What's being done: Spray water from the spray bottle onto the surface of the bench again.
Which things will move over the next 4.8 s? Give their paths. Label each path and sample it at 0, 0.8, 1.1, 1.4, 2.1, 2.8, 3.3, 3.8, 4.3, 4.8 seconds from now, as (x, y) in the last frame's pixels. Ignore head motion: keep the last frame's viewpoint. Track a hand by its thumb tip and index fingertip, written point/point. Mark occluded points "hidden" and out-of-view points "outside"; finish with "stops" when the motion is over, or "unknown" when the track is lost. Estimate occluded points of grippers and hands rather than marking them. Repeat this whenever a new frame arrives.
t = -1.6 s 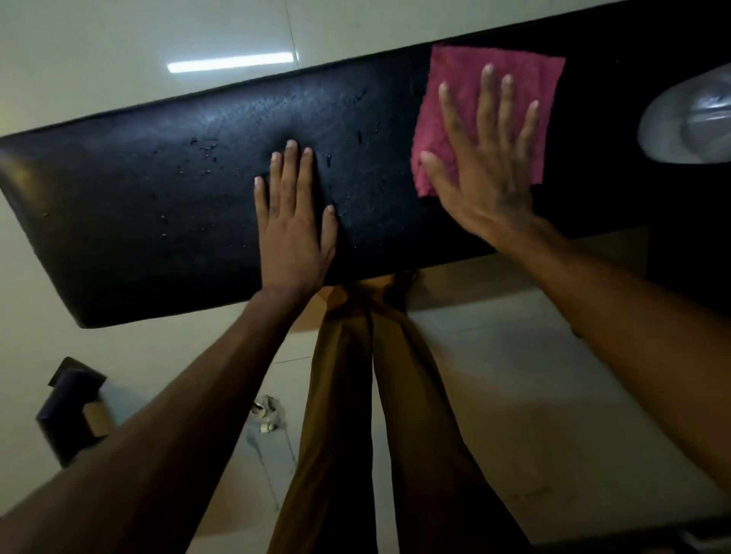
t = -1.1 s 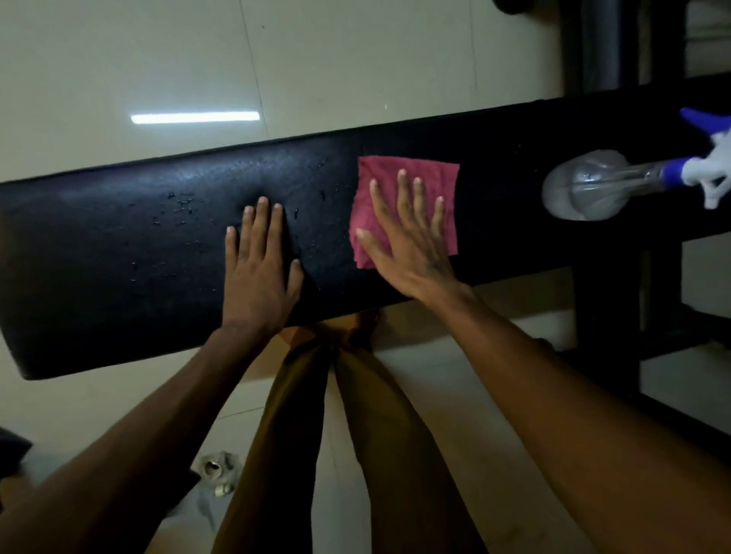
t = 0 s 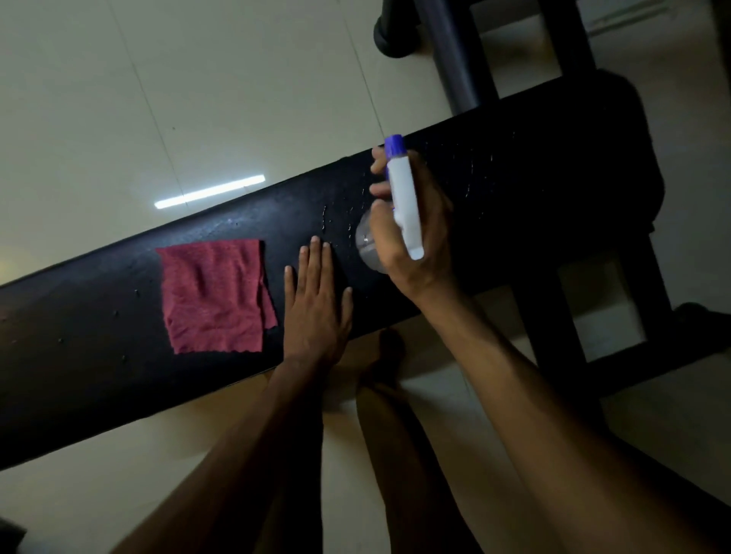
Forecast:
clear spray bottle with white and blue head: (391, 226) (460, 389) (532, 385) (561, 385) (527, 423) (492, 407) (503, 376) (400, 370) (116, 352) (94, 340)
left hand: (345, 286)/(322, 247) (370, 287)/(353, 241) (424, 264)/(412, 215) (435, 273)/(434, 223) (435, 277)/(432, 223) (357, 312)/(331, 263) (376, 300)/(363, 245) (270, 309)/(254, 271) (125, 411)/(103, 379) (119, 420)/(102, 393)
right hand: (384, 198)/(383, 168) (456, 354)/(441, 345) (541, 351)/(529, 335) (590, 357)/(579, 337) (545, 387)/(530, 363) (491, 372)/(471, 359) (507, 341)/(490, 332) (360, 352)/(350, 341) outside outside

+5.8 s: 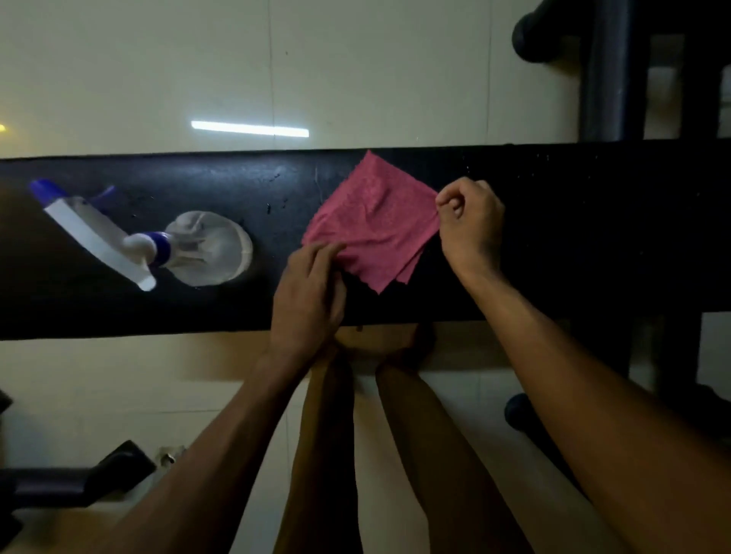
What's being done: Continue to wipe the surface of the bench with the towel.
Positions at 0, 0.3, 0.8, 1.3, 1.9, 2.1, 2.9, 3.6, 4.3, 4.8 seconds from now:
pink towel: (375, 222) (376, 219) (386, 212) (520, 179) (636, 175) (659, 177) outside (593, 268) outside (603, 259)
left hand: (336, 278)/(336, 245) (330, 257)/(322, 223) (330, 238)/(306, 201) (453, 209)/(445, 167) (579, 218)/(574, 177) (608, 224)/(604, 182) (612, 227)/(609, 181) (574, 222)/(564, 180) (513, 233)/(498, 187) (516, 233)/(501, 185)
right hand: (451, 205)/(440, 201) (356, 229)/(370, 167) (344, 222)/(344, 169) (486, 166)/(497, 128) (611, 161)/(620, 125) (633, 162)/(649, 123) outside (592, 257)/(630, 261) (721, 220)/outside (581, 245)/(608, 212)

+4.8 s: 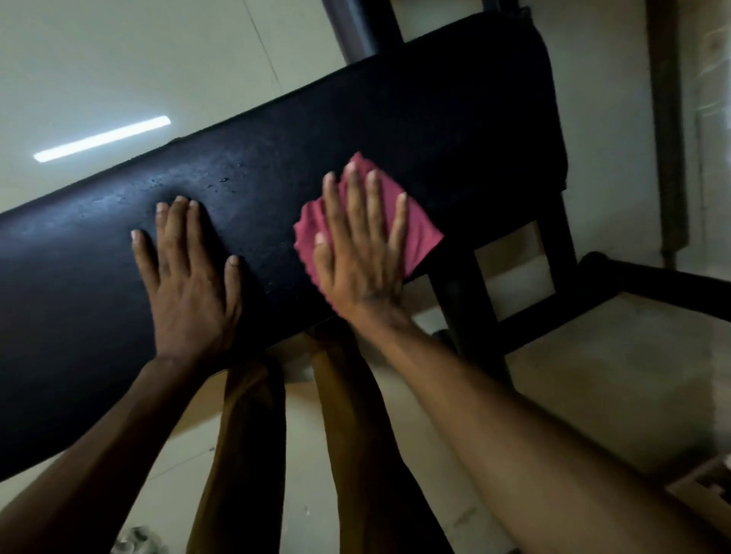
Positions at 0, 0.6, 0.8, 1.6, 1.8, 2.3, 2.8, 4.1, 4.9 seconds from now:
pink towel: (364, 228) (358, 237) (230, 301) (173, 343) (275, 231) (207, 248) (58, 290) (50, 264) (146, 305)
left hand: (231, 252)/(181, 202) (122, 283)/(81, 239) (80, 327)/(26, 285) (45, 350)/(8, 303) (51, 350)/(10, 303) (49, 357)/(9, 305) outside (97, 277)/(80, 226) (193, 313)/(161, 268)
right hand: (323, 230)/(339, 177) (332, 216)/(365, 178) (182, 307)/(195, 253) (152, 380)/(116, 330) (236, 224)/(253, 164) (180, 254)/(168, 195) outside (214, 247)/(201, 192) (219, 245)/(207, 190)

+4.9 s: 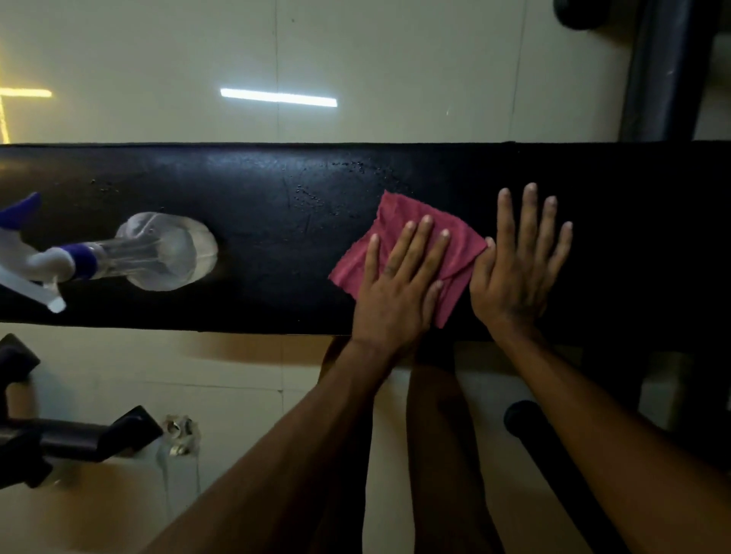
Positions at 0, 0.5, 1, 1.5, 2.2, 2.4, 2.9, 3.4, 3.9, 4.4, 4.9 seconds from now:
pink towel: (407, 257) (383, 281) (338, 235) (274, 221) (289, 258) (315, 279) (295, 231) (290, 242) (321, 200) (319, 209) (295, 231)
left hand: (439, 281)/(437, 234) (408, 308)/(400, 261) (372, 252)/(340, 211) (293, 229)/(264, 192) (320, 269)/(288, 233) (337, 301)/(322, 254) (185, 316)/(151, 291) (170, 284)/(136, 256) (172, 284)/(137, 256) (169, 284)/(148, 260) (172, 284)/(133, 254)
right hand: (492, 238)/(519, 192) (491, 237)/(518, 193) (491, 239)/(518, 192) (492, 238)/(518, 190) (477, 244)/(503, 191) (386, 289)/(374, 231) (285, 262)/(276, 202) (259, 261)/(275, 198) (290, 223)/(294, 168) (284, 234)/(290, 181) (266, 249)/(275, 202)

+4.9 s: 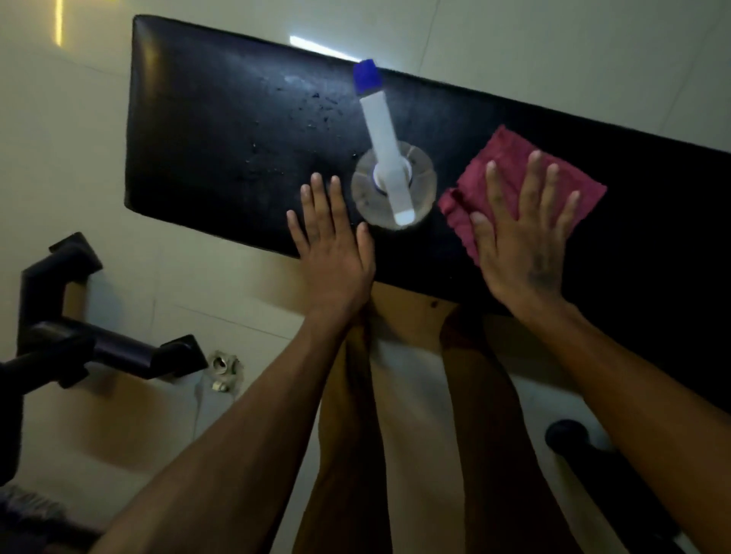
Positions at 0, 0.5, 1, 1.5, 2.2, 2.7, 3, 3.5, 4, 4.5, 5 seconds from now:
pink towel: (517, 201) (523, 222) (522, 213) (550, 163) (495, 206) (469, 248) (495, 260) (506, 249) (506, 179) (474, 240) (510, 249)
right hand: (478, 212)/(499, 165) (486, 219)/(519, 176) (489, 207)/(526, 169) (514, 158)/(566, 116) (455, 216)/(481, 173) (429, 254)/(459, 219) (454, 263)/(494, 237) (479, 254)/(511, 220) (479, 190)/(500, 142) (438, 255)/(460, 209) (470, 261)/(510, 218)

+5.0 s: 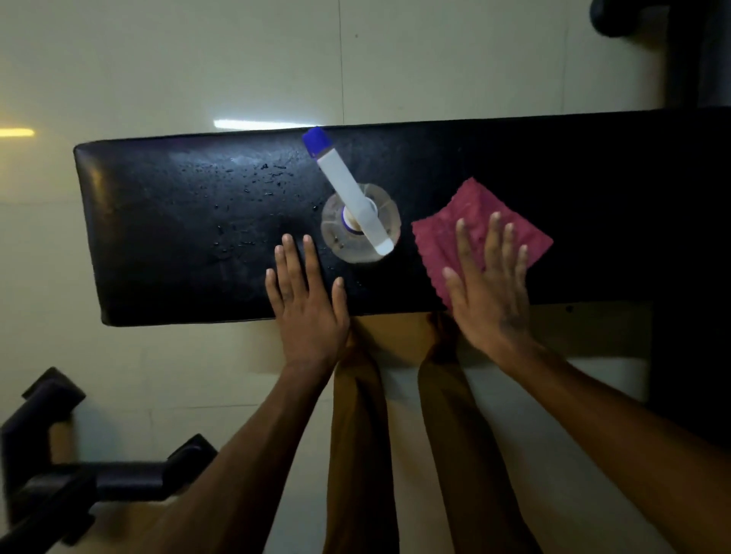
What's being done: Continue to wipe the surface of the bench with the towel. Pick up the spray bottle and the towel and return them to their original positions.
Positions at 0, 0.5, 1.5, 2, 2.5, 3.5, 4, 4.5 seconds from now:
pink towel: (480, 244) (459, 255) (555, 358) hidden hidden outside outside outside
clear spray bottle with white and blue head: (359, 216) (358, 215) (151, 553) hidden hidden outside outside outside
left hand: (335, 279)/(301, 241) (384, 249)/(339, 208) outside/(138, 524) unknown
right hand: (449, 267)/(469, 218) (469, 246)/(500, 233) (576, 335)/(559, 230) unknown

